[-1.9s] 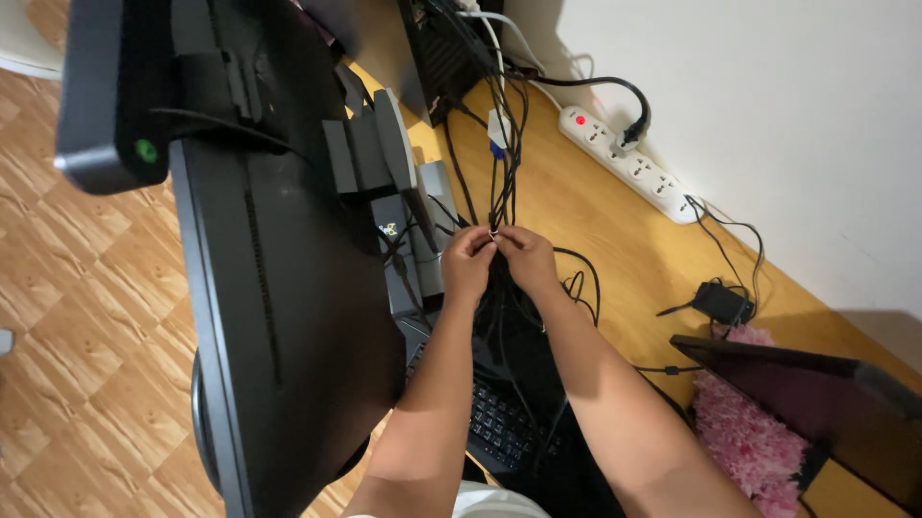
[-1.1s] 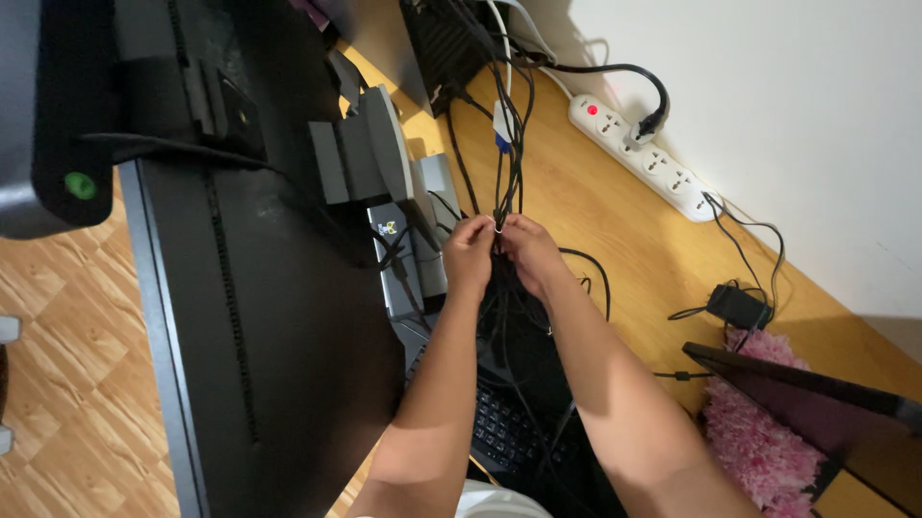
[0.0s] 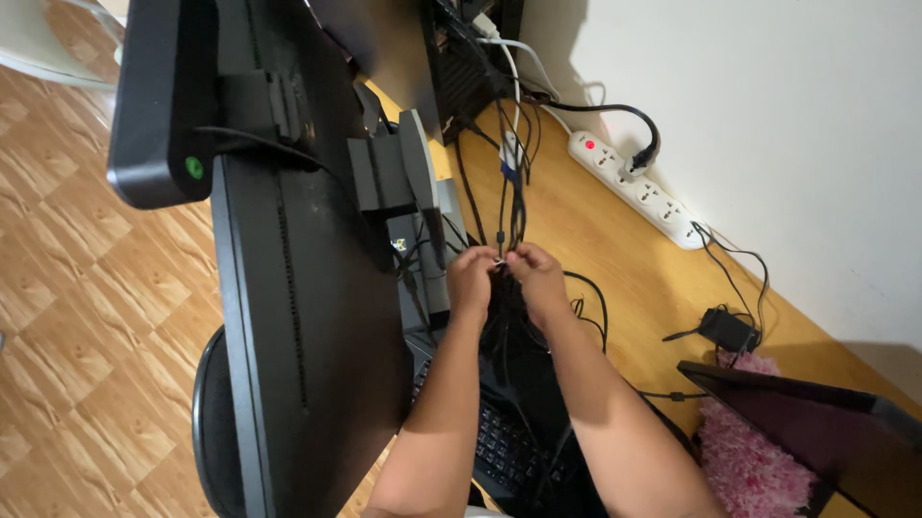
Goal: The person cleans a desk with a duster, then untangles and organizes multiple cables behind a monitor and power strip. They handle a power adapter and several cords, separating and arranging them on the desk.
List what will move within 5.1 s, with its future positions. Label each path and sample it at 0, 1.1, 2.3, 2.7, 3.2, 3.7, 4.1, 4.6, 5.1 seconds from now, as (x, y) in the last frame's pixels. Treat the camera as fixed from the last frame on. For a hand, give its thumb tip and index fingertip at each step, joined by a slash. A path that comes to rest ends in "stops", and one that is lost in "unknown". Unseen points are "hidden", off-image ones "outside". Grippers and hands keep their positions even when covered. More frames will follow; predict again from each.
bundle of thin black cables: (511, 242) (512, 246) (516, 250) (517, 250) (511, 251) (506, 245) (525, 239) (491, 183) (505, 167)
small white twist tie: (500, 260) (506, 269) (513, 273) (515, 273) (511, 279) (507, 275) (527, 296) hidden hidden
left hand: (490, 258)/(497, 253) (502, 268)/(499, 270) (508, 272)/(513, 279) (514, 279)/(510, 274) (509, 264)/(512, 270) (491, 261)/(496, 261) (513, 279)/(511, 288) (485, 227)/(471, 209) (504, 171)/(501, 175)
right hand: (508, 257)/(506, 255) (510, 260)/(509, 259) (518, 263)/(515, 257) (519, 257)/(515, 257) (515, 274)/(507, 264) (515, 265)/(507, 243) (522, 252)/(515, 241) (516, 161)/(535, 140) (566, 151)/(570, 142)

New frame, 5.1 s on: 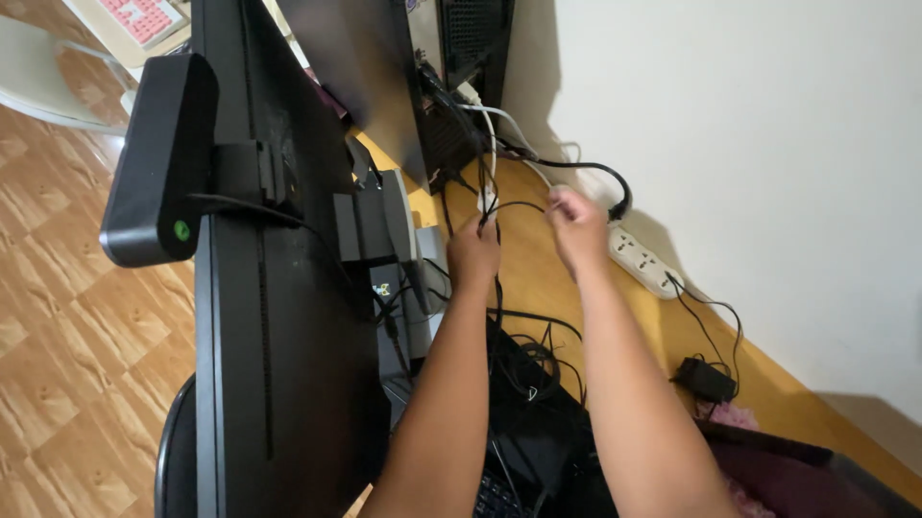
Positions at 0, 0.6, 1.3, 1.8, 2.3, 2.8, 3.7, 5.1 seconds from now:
bundle of thin black cables: (493, 216) (482, 295) (478, 282) (492, 256) (511, 275) (602, 253) (610, 346) (639, 309)
left hand: (492, 220)/(490, 222) (488, 352)/(489, 337) (489, 255)/(465, 247) (510, 321)/(503, 294) (512, 256)/(517, 270) (535, 337)/(534, 311) (583, 429)/(584, 396) (573, 380)/(569, 366)
right hand: (550, 202)/(554, 194) (464, 278)/(466, 274) (476, 337)/(467, 319) (470, 226)/(468, 218) (509, 292)/(503, 296) (599, 265)/(589, 265) (603, 359)/(583, 365) (627, 332)/(599, 351)

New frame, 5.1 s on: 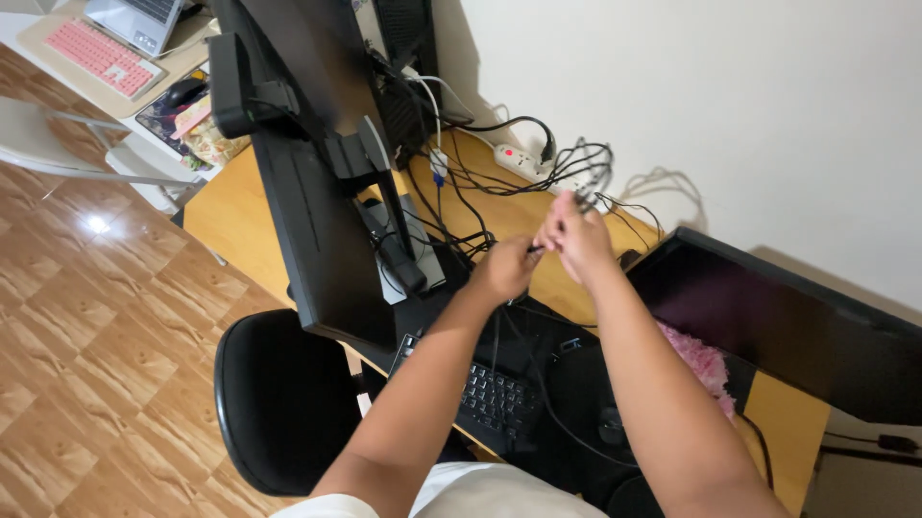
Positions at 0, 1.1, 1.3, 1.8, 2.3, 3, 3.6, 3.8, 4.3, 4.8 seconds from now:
bundle of thin black cables: (576, 180) (565, 212) (563, 209) (573, 204) (575, 236) (571, 249) (554, 240) (558, 240) (566, 242) (558, 243)
thick black power cords: hidden (517, 269) (518, 267) (516, 253) (511, 228) (522, 217) (526, 225) (529, 238) (537, 105) (539, 222)
left hand: (544, 251)/(540, 246) (530, 298)/(524, 292) (526, 293)/(527, 274) (516, 262)/(511, 278) (515, 217)/(512, 210) (515, 188)/(511, 198) (534, 240)/(530, 236) (545, 250)/(544, 262) (478, 35)/(499, 54) (563, 254)/(564, 235)
right hand: (569, 191)/(556, 217) (588, 206)/(582, 227) (594, 200)/(585, 219) (587, 213)/(578, 236) (563, 257)/(559, 283) (570, 266)/(563, 280) (522, 281)/(527, 282) (528, 275)/(530, 278) (537, 292)/(537, 274) (544, 257)/(540, 265)

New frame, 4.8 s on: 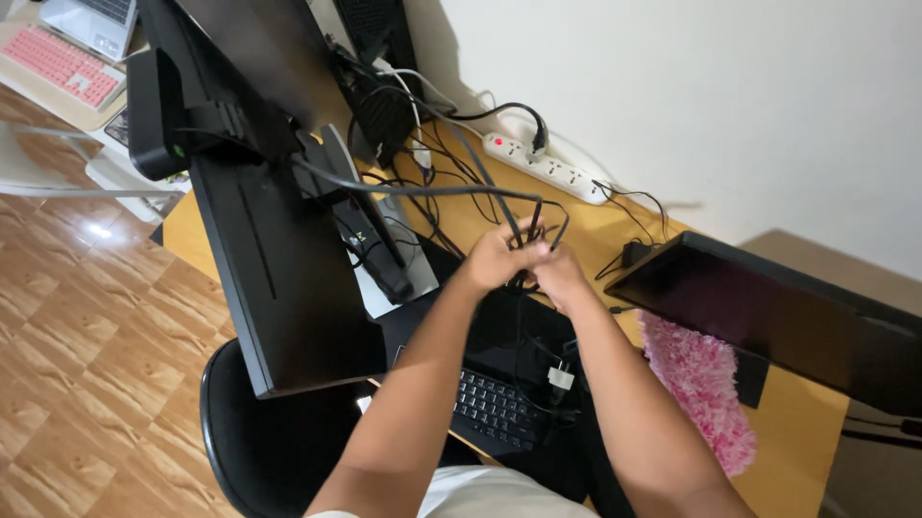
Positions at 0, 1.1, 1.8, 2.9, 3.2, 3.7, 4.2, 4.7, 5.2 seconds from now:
bundle of thin black cables: (540, 235) (529, 246) (526, 260) (535, 279) stops
thick black power cords: (516, 216) (613, 35) (572, 81) (918, 200) (839, 302) (768, 300) (824, 133) (806, 95) (702, 56)
left hand: (544, 248)/(544, 227) outside outside/(593, 55) (791, 313)/(736, 99) (722, 315)/(690, 297) (583, 253)/(581, 247) outside outside (614, 123)/(617, 151)
right hand: (528, 249)/(524, 257) (503, 260)/(504, 266) (540, 288)/(544, 285) outside outside (900, 389)/(885, 396) outside outside (751, 119)/(752, 148)

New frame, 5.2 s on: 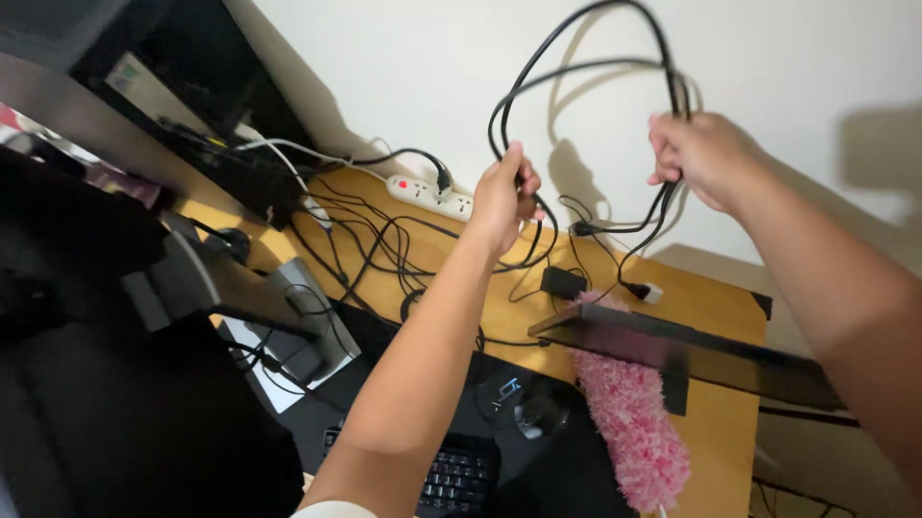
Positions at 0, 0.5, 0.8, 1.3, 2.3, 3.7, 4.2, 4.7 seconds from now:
bundle of thin black cables: (392, 245) (392, 245) (392, 245) (392, 245) (369, 298) (390, 255) (409, 218) (413, 217)
thick black power cords: (591, 65) (562, 138) (465, 218) stops
left hand: (514, 146)/(524, 174) (545, 204)/(534, 219) (502, 240)/(501, 240) (414, 332)/(413, 310) (392, 320)/(420, 328) (511, 326)/(510, 339) (445, 310)/(451, 316) (404, 292)/(392, 301)
right hand: (650, 125)/(656, 155) (613, 226)/(665, 217) (531, 340)/(588, 329) (462, 297)/(483, 284) (420, 280)/(435, 255) (411, 256)/(434, 226) (423, 228)/(440, 219) (423, 228)/(442, 222)

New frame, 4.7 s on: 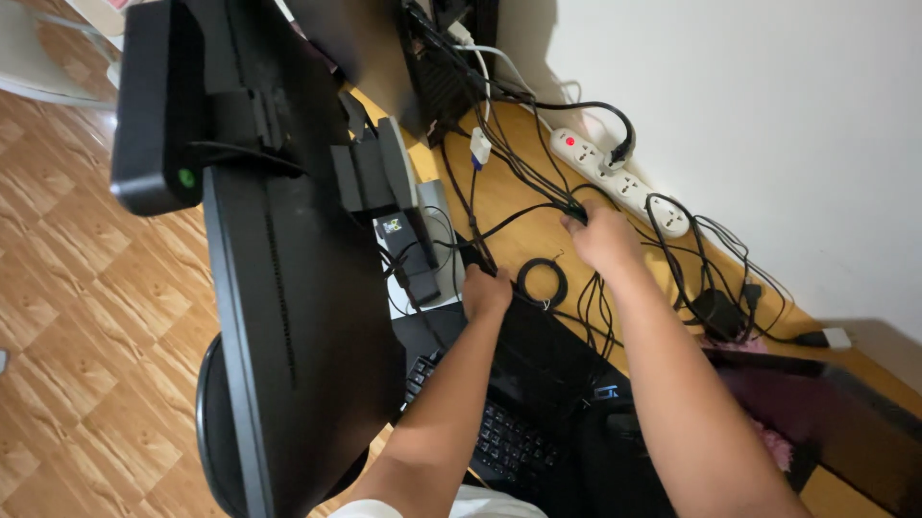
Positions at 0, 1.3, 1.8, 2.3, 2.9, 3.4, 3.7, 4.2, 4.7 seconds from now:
bundle of thin black cables: (576, 213) (575, 226) (588, 230) (583, 230) (583, 225) (591, 211) (590, 209) (591, 208) (605, 207)
coiled black VGA cable: (542, 283) (537, 289) (532, 309) (525, 302) (529, 295) (528, 288) (549, 281) (585, 297) (544, 319)
left hand: (502, 268)/(485, 270) (533, 273)/(523, 260) (518, 279)/(525, 285) (482, 297)/(496, 294) (523, 300)/(498, 294) (521, 292)/(516, 288) (543, 287)/(540, 279) (585, 313)/(584, 309) (534, 306)/(537, 310)
right hand: (563, 220)/(582, 218) (564, 218)/(563, 219) (576, 217)/(573, 222) (574, 222)/(572, 231) (575, 218)/(571, 226) (580, 208)/(575, 210) (581, 207)/(576, 211) (582, 208)/(576, 209) (591, 209)/(593, 213)

